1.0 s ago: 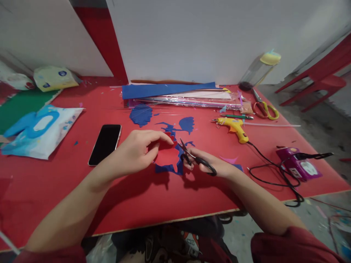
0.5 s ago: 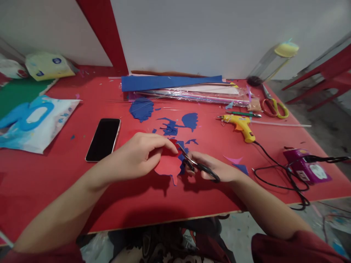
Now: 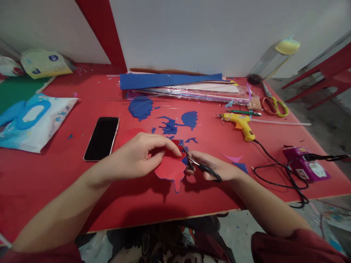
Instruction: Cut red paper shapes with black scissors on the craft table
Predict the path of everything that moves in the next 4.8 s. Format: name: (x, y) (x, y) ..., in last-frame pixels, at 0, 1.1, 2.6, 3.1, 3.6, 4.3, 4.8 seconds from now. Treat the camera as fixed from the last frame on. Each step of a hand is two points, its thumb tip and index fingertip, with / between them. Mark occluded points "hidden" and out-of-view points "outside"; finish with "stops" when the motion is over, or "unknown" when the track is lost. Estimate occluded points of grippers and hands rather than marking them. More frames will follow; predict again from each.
black-handled scissors: (192, 161) (198, 163) (192, 159) (189, 162) (193, 164) (198, 167) (197, 166)
red leaf-shaped paper with blue backing: (170, 166) (177, 163) (172, 161) (170, 166) (173, 168) (177, 169) (178, 168)
left hand: (160, 152)/(179, 157) (168, 151)/(183, 155) (161, 149)/(177, 153) (158, 153)/(176, 158) (162, 154)/(180, 159) (167, 156)/(182, 162) (168, 155)/(182, 159)
right hand: (206, 180)/(192, 169) (209, 172)/(194, 171) (206, 173)/(191, 169) (202, 179)/(189, 171) (202, 179)/(191, 171) (209, 177)/(196, 177) (206, 176)/(196, 175)

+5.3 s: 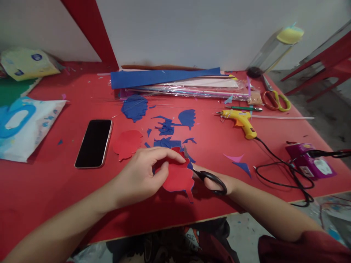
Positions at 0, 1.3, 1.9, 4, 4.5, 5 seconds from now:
black-handled scissors: (197, 172) (205, 176) stops
red leaf-shaped paper with blue backing: (178, 175) (185, 177) (187, 175) (186, 173) stops
left hand: (166, 162)/(181, 164) (170, 166)/(186, 164) (172, 165)/(186, 162) (174, 166)/(182, 155) stops
right hand: (207, 183)/(184, 183) (212, 184)/(173, 175) (209, 183)/(171, 171) (198, 183)/(167, 175) (198, 185)/(167, 170) unknown

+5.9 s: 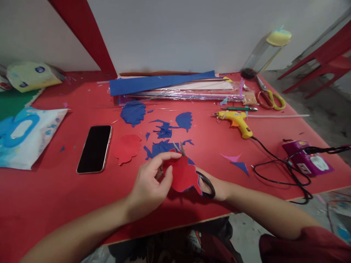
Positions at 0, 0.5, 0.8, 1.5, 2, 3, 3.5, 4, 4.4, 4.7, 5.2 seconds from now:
black-handled scissors: (199, 174) (197, 174) (196, 173) (194, 172) (194, 173) (193, 174) (191, 171) (193, 152) (200, 153) (203, 150) (197, 159)
red leaf-shaped paper with blue backing: (182, 173) (180, 175) (179, 176) (177, 177) (177, 177) (178, 176) (178, 174) (177, 173) (178, 177) (174, 175) (178, 173)
left hand: (170, 167)/(179, 157) (166, 167)/(179, 158) (165, 167)/(178, 160) (163, 167)/(179, 161) (163, 166)/(178, 160) (164, 167)/(179, 161) (163, 166)/(178, 161) (162, 164)/(176, 160) (166, 168)/(177, 174) (164, 167)/(176, 171) (167, 167)/(180, 167)
right hand: (197, 183)/(168, 168) (203, 181)/(173, 178) unknown

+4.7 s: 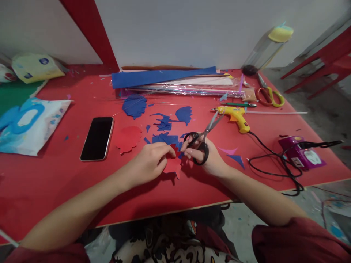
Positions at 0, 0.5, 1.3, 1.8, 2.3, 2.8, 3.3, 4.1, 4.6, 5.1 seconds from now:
black-handled scissors: (200, 140) (194, 148) (192, 149) (187, 144) (179, 149) (180, 143) (187, 142) (182, 149) (178, 159) (178, 160)
red leaf-shaped paper with blue backing: (172, 162) (175, 160) (174, 157) (158, 141) (158, 141) (159, 142) (159, 143) (156, 138) (155, 140) (156, 147)
left hand: (162, 155)/(173, 159) (166, 154)/(178, 155) (171, 159)/(179, 161) (154, 145)/(165, 145) (153, 145)/(164, 144) (154, 146)/(165, 145) (155, 146)/(165, 146) (152, 143)/(161, 143) (150, 143)/(161, 138) (153, 148)/(166, 140)
right hand: (183, 151)/(188, 144) (176, 160)/(186, 151) (175, 159)/(187, 151) (181, 163)/(175, 154) (176, 165)/(171, 150) (176, 164)/(186, 151) (181, 157)/(185, 147) (175, 165)/(171, 161) (179, 172)/(176, 174) (178, 172)/(176, 176)

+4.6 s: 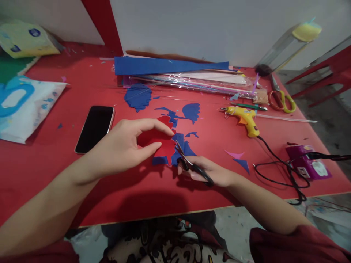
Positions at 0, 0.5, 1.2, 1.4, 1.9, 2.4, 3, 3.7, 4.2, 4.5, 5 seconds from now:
black-handled scissors: (186, 161) (186, 163) (185, 164) (184, 164) (184, 163) (182, 164) (183, 164) (184, 163) (193, 162) (194, 160) (194, 159)
red leaf-shaped paper with blue backing: (163, 139) (164, 147) (164, 147) (163, 147) (162, 147) (161, 148) (163, 149) (165, 149) (172, 145) stops
left hand: (157, 142)/(169, 137) (160, 147)/(175, 140) (159, 149)/(175, 143) (159, 149)/(174, 143) (158, 149)/(173, 143) (158, 150)/(174, 143) (159, 152)/(174, 145) (160, 152)/(176, 144) (170, 148)/(182, 134) (172, 148)/(182, 134) (173, 148)/(179, 144)
right hand: (189, 177)/(181, 176) (188, 177)/(181, 178) (187, 178)/(180, 180) (187, 178)/(181, 181) (187, 178)/(183, 181) (186, 179)/(182, 183) (187, 178)/(181, 182) (189, 177)/(178, 180) (201, 175)/(183, 179) (204, 173)/(182, 177) (203, 167)/(189, 179)

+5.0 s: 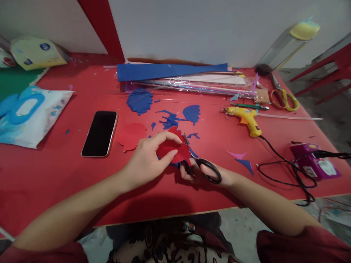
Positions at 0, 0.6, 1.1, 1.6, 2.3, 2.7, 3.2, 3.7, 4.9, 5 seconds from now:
left hand: (174, 150)/(180, 145) (175, 150)/(181, 144) (175, 149)/(182, 144) (174, 149)/(181, 143) (174, 148)/(180, 142) (173, 147)/(180, 143) (171, 148)/(179, 139) (171, 149)/(179, 147) (177, 154)/(184, 151) (177, 154)/(185, 149)

